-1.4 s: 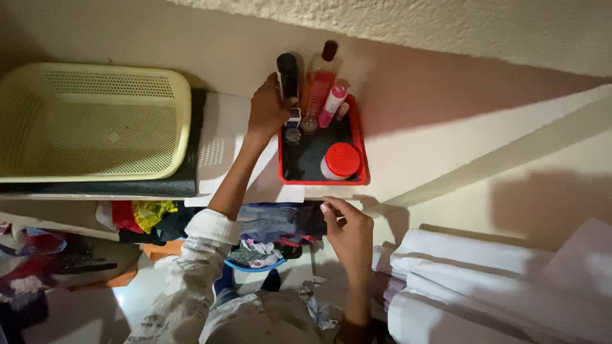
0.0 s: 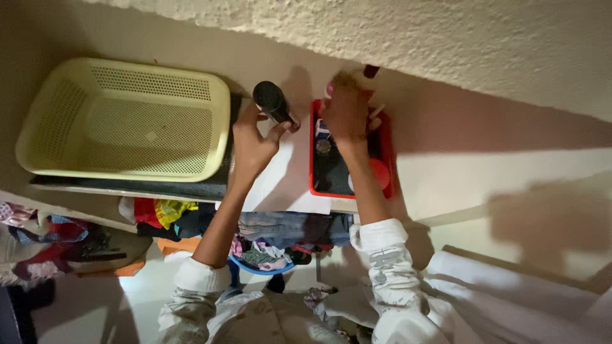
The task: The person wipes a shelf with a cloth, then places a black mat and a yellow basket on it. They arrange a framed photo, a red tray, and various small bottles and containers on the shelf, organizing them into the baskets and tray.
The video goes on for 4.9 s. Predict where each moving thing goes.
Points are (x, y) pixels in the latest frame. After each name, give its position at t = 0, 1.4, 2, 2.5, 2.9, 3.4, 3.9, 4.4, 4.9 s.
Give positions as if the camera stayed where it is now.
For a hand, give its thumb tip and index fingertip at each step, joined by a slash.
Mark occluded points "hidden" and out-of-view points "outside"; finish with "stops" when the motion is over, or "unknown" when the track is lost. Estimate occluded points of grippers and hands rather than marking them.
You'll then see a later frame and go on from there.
black spray can with white label: (274, 104) (375, 116) (371, 120) (298, 86) (305, 85) (312, 92) (344, 119) (368, 189) (396, 116)
left hand: (287, 124)/(273, 100) (326, 166)/(327, 148) (313, 163)/(307, 138) (299, 109)/(296, 93) (305, 111)/(299, 103) (310, 110)/(301, 94) (350, 153)/(333, 142) (342, 211)/(342, 187) (302, 216)/(304, 190)
right hand: (326, 99)/(334, 91) (371, 119)/(384, 110) (356, 132)/(374, 119) (330, 148)/(339, 132) (340, 185)/(345, 173) (336, 195)/(337, 187) (360, 199)/(369, 185) (356, 201)/(373, 185) (385, 125)/(396, 117)

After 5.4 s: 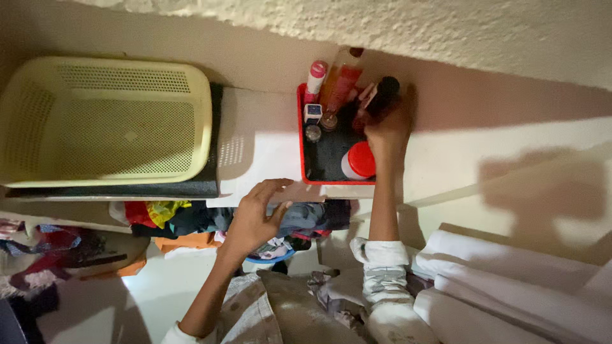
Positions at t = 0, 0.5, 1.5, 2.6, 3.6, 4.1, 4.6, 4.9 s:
black spray can with white label: (377, 101) (394, 100) (315, 77) (355, 93) (334, 80) (312, 85) stops
pink and white bottle: (315, 81) (315, 81) (259, 68) (307, 86) (311, 112) (291, 96) (297, 83) (283, 83)
left hand: (289, 205)/(289, 182) (290, 156)/(285, 136) (267, 77)/(253, 57) (306, 92)/(308, 76) (310, 124)/(314, 100) (305, 102)/(300, 82) (314, 83)/(305, 78) (302, 79)/(290, 78)
right hand: (366, 111)/(387, 90) (367, 106)/(393, 98) (305, 80)/(326, 77) (341, 102)/(363, 95) (323, 83)/(342, 80) (310, 89)/(326, 72) (350, 100)/(355, 96) (343, 127)/(349, 122)

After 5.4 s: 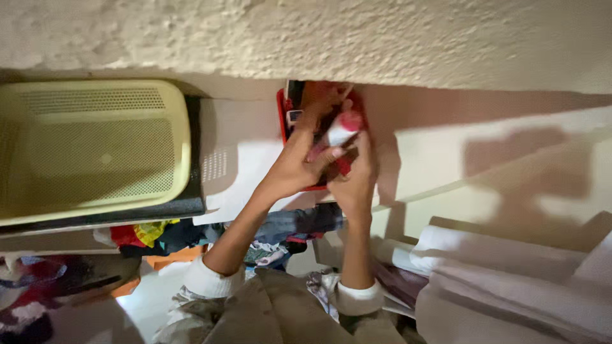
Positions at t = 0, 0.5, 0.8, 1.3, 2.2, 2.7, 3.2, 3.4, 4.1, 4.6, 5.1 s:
pink and white bottle: (337, 134) (308, 139) (307, 140) (304, 145) stops
left hand: (339, 148)/(337, 105) (288, 145)/(282, 121) (302, 159)/(294, 121) (283, 233)/(275, 195) outside outside outside outside outside outside outside
right hand: (330, 155)/(347, 133) (303, 154)/(311, 134) (302, 155)/(328, 120) (280, 218)/(294, 177) outside outside outside outside outside outside outside

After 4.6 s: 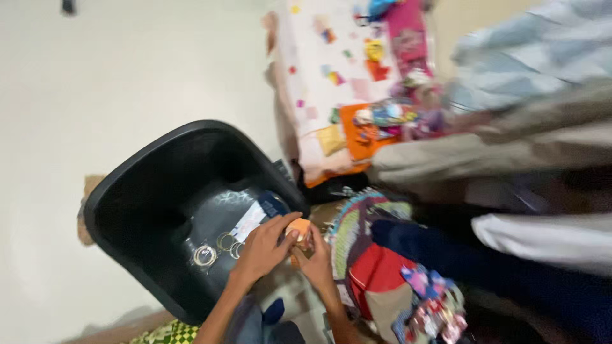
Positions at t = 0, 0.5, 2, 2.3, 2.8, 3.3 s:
small orange box: (300, 234) outside outside outside outside outside
left hand: (297, 233)/(297, 219) outside outside outside outside outside
right hand: (292, 245)/(306, 221) outside outside outside outside outside

